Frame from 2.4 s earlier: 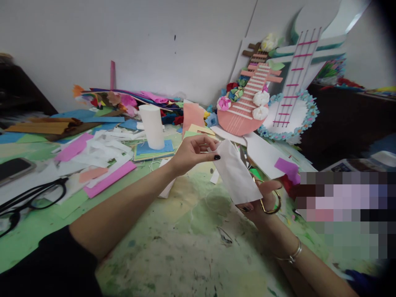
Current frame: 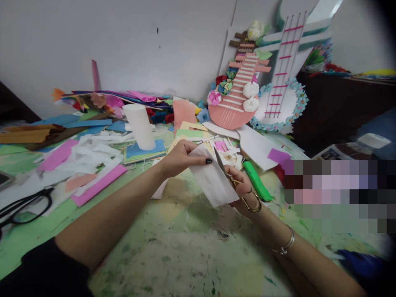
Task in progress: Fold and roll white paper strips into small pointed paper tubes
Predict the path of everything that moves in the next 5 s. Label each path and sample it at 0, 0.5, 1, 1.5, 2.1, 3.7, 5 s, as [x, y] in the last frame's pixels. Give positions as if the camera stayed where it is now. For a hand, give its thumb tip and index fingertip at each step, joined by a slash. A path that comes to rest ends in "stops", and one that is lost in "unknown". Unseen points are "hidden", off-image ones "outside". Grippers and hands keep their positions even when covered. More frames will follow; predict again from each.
gold-handled scissors: [233, 180] [229, 180] [230, 180] [229, 179] [230, 175] [206, 184] [192, 199]
white paper strip: [213, 176] [211, 175] [214, 180] [215, 186] [209, 184] [159, 174] hidden
stack of white paper strips: [159, 185] [159, 185] [159, 185] [159, 185] [159, 185] [159, 185] [175, 181]
left hand: [211, 162]/[208, 162] [212, 161]/[207, 162] [213, 165]/[208, 168] [215, 170]/[209, 171] [210, 169]/[208, 169] [156, 174]/[168, 159] [168, 190]/[166, 170]
right hand: [246, 188]/[222, 181] [239, 194]/[222, 184] [240, 191]/[222, 183] [238, 187]/[223, 180] [241, 174]/[223, 174] [210, 175]/[211, 171] [184, 190]/[184, 167]

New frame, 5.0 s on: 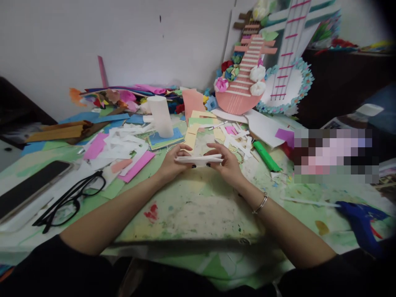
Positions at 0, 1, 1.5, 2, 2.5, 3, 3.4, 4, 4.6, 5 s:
stack of white paper strips: [199, 160] [196, 165] [199, 163] [198, 165] [199, 163] [197, 161] [182, 161] [180, 159] stops
left hand: [196, 165]/[190, 151] [187, 154]/[191, 149] [194, 164]/[193, 152] [192, 165]/[193, 155] [193, 171]/[194, 153] [191, 161]/[188, 147] [177, 153]/[172, 136] [173, 162]/[168, 162] [174, 176]/[178, 169] [176, 173]/[180, 172]
right hand: [209, 164]/[207, 147] [208, 164]/[201, 152] [212, 160]/[205, 152] [210, 168]/[205, 149] [211, 167]/[207, 147] [209, 166]/[207, 149] [201, 178]/[196, 161] [200, 164]/[197, 163] [195, 168]/[188, 167] [194, 167]/[188, 158]

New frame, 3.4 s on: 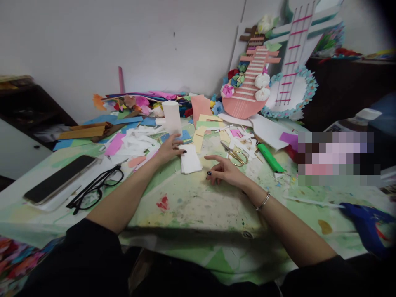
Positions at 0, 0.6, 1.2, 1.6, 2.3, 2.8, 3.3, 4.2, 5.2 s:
white paper strip: [191, 157] [190, 157] [190, 159] [192, 160] [190, 162] [202, 162] [211, 170] [229, 154] [218, 167]
left hand: [186, 152]/[182, 136] [182, 160]/[177, 160] [183, 172]/[186, 167] [184, 170]/[188, 169] [186, 162]/[187, 165] [204, 172]/[207, 169] [208, 182]/[212, 185] [217, 209]/[229, 190] [215, 185]/[217, 187]
right hand: [208, 174]/[203, 159] [207, 163]/[203, 162] [202, 166]/[195, 165] [201, 165]/[196, 157] [198, 169]/[193, 160] [210, 168]/[206, 170] [221, 184]/[216, 186] [233, 162]/[234, 161] [224, 183]/[223, 185]

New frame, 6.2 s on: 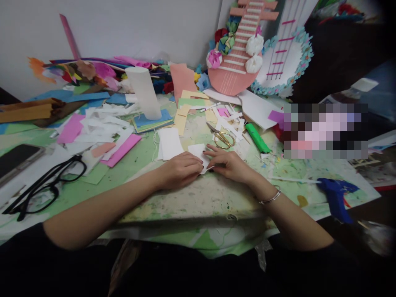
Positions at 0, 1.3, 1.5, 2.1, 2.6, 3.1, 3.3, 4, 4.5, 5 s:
left hand: [198, 174]/[203, 175] [201, 174]/[202, 176] [201, 174]/[202, 176] [199, 174]/[202, 173] [199, 173]/[199, 175] [196, 174]/[199, 173] [197, 174]/[198, 174] [198, 173]/[200, 175] [199, 192]/[201, 180] [203, 208]/[204, 182]

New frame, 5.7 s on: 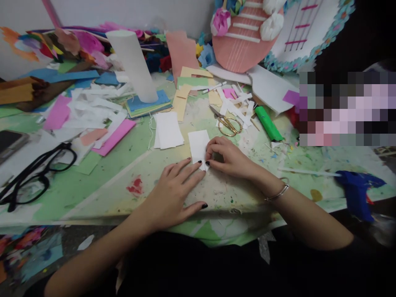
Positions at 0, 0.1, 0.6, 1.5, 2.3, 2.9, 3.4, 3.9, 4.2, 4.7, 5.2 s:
left hand: [204, 202]/[206, 174] [204, 202]/[206, 174] [204, 203]/[207, 174] [203, 201]/[207, 175] [208, 202]/[208, 170] [210, 202]/[207, 168] [210, 199]/[209, 173] [209, 201]/[208, 173] [209, 201]/[208, 173] [204, 196]/[205, 173] [199, 168]/[201, 160]

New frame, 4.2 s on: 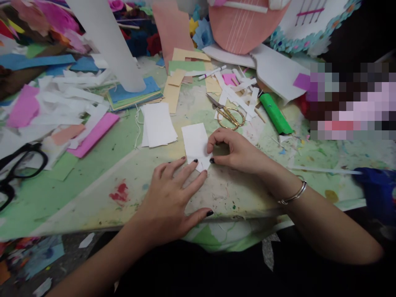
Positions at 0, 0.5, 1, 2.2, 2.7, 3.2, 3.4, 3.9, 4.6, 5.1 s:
left hand: [207, 208]/[206, 175] [201, 203]/[201, 175] [194, 170]/[198, 159] [193, 164]/[195, 163] [194, 164]/[196, 166] [193, 163]/[197, 166] [193, 164]/[197, 165] [193, 163]/[197, 165] [192, 161]/[196, 165] [193, 160]/[197, 161]
right hand: [215, 158]/[210, 154] [209, 160]/[208, 160] stops

